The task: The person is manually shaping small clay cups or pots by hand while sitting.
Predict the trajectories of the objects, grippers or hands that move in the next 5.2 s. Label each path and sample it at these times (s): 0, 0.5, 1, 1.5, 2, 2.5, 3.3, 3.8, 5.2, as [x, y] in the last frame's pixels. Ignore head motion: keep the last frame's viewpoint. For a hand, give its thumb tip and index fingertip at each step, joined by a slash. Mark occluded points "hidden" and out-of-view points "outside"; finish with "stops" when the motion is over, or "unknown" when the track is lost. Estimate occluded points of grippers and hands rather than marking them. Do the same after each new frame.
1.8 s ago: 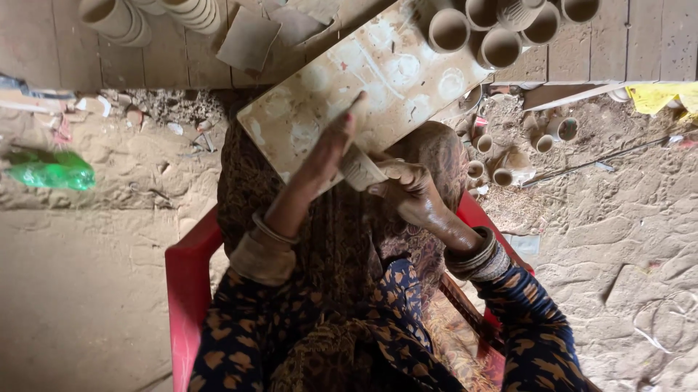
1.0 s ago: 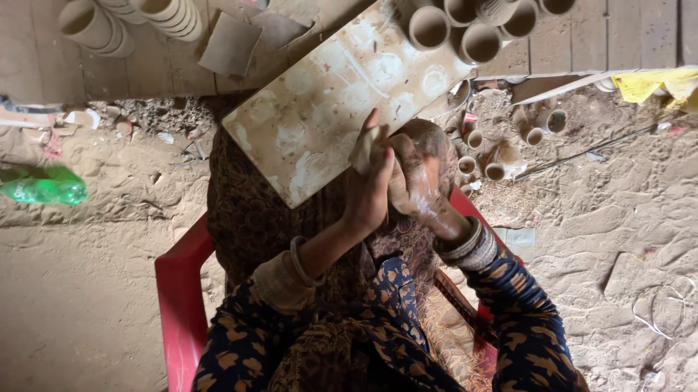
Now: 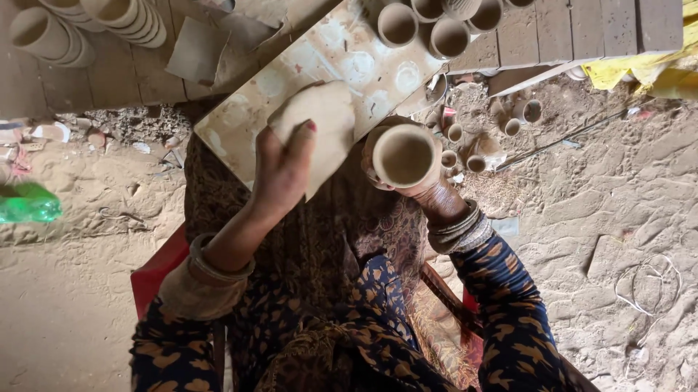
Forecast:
small ribbed clay cup: [404, 157] [392, 159] [379, 146] [384, 158] [379, 165] [369, 161] [371, 156] [380, 159] [375, 163]
folded beige sandpaper sheet: [318, 128] [376, 189] [312, 144] [338, 132] [369, 185] [335, 166] [359, 175] [365, 166] [368, 187]
left hand: [306, 133]/[298, 136] [385, 179]/[394, 163] [361, 162]/[360, 153] [370, 175]/[381, 162] [366, 178]/[375, 161] [361, 175]/[366, 172] [367, 174]/[375, 160] [383, 178]/[387, 173] [373, 170]/[376, 164]
right hand: [401, 165]/[382, 144] [380, 145]/[388, 129] [373, 132]/[370, 125] [385, 134]/[368, 138] [381, 143]/[369, 134] [364, 146]/[365, 126] [373, 133]/[362, 128] [381, 143]/[365, 132] [375, 141]/[365, 129]

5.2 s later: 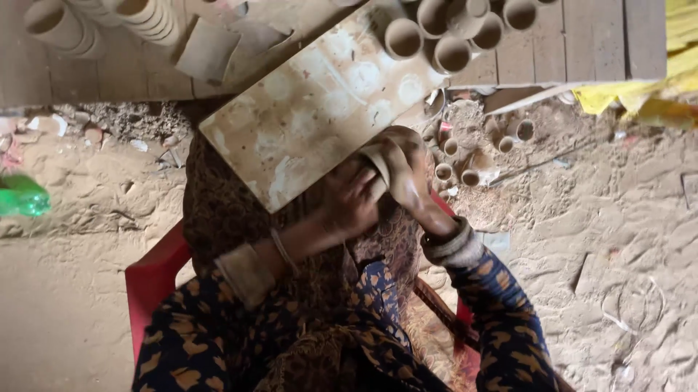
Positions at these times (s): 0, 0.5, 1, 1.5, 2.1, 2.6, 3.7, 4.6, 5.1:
small ribbed clay cup: [381, 164] [376, 155] [377, 152] [398, 144] [391, 134] [399, 144] [383, 158] [405, 157] [416, 166]
folded beige sandpaper sheet: [374, 187] [338, 154] [336, 127] [343, 150] [310, 153] [305, 154] [367, 172] [297, 144] [328, 165]
left hand: [380, 170]/[384, 164] [373, 163]/[377, 164] [367, 171]/[367, 160] [345, 149]/[351, 127] [297, 149]/[302, 134] [310, 161]/[309, 147] [366, 172]/[362, 169] [302, 152]/[303, 135] [330, 175]/[339, 168]
right hand: [383, 142]/[373, 130] [391, 137]/[394, 127] [389, 122]/[374, 134] [392, 148]/[393, 122] [435, 119]/[376, 111] [432, 113]/[380, 118] [392, 136]/[390, 134] [428, 130]/[401, 137] [435, 125]/[392, 147]

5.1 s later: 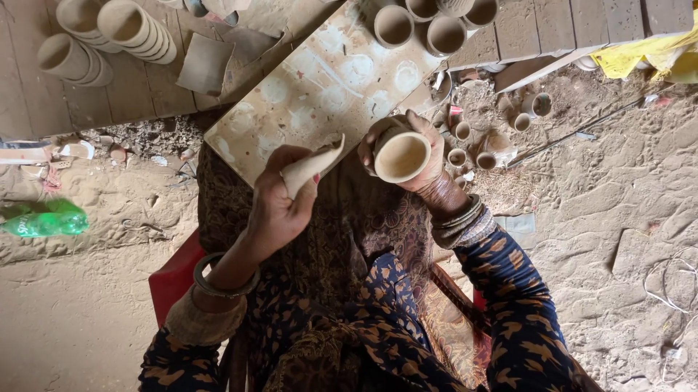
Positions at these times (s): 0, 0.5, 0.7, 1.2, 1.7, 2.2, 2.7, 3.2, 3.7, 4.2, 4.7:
small ribbed clay cup: [400, 156] [379, 151] [383, 153] [381, 143] [387, 143] [385, 152] [383, 156] [382, 146] [404, 153] [366, 151] [373, 143]
folded beige sandpaper sheet: [312, 166] [317, 141] [381, 169] [324, 140] [339, 157] [323, 150] [355, 170] [356, 169] [285, 165] [295, 153] [286, 166]
left hand: [315, 175]/[323, 167] [370, 165]/[365, 147] [380, 182]/[379, 180] [342, 153]/[339, 143] [352, 166]/[354, 147] [361, 174]/[372, 153] [364, 174]/[369, 159] [354, 183]/[368, 163] [291, 176]/[291, 154] [308, 161]/[308, 138] [300, 175]/[301, 150]
right hand: [414, 112]/[374, 140] [365, 141]/[371, 126] [385, 126]/[372, 127] [371, 135]/[377, 117] [414, 117]/[385, 116] [397, 127]/[377, 128] [382, 137]/[377, 129] [384, 136]/[384, 122] [426, 129]/[374, 151] [397, 130]/[360, 131] [396, 118]/[359, 131]

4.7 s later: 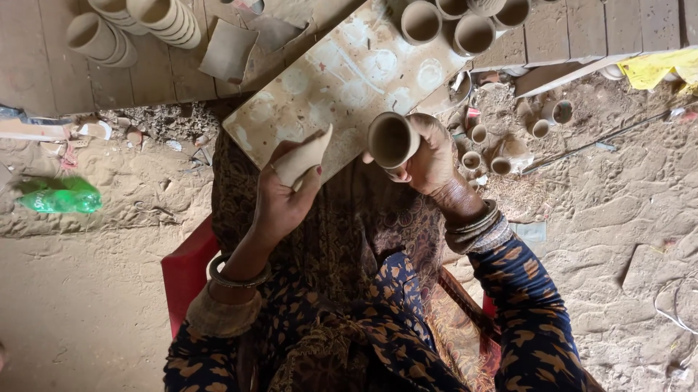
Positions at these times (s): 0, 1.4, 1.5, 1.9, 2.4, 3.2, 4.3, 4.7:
small ribbed clay cup: [392, 139] [390, 151] [393, 150] [392, 148] [411, 152] [345, 105] [446, 137] [432, 142]
folded beige sandpaper sheet: [304, 158] [334, 141] [351, 155] [337, 136] [308, 152] [331, 115] [321, 129] [324, 139]
left hand: [318, 168]/[319, 142] [377, 166]/[379, 155] [386, 170]/[380, 158] [385, 163]/[380, 152] [316, 160]/[314, 136] [309, 89]/[335, 80] [306, 128]/[311, 113] [329, 152]/[333, 138]
right hand: [417, 116]/[378, 127] [401, 124]/[389, 127] [408, 121]/[387, 128] [399, 128]/[391, 125] [420, 128]/[400, 128] [383, 85]/[383, 73] [472, 111]/[434, 111] [457, 118]/[433, 118]

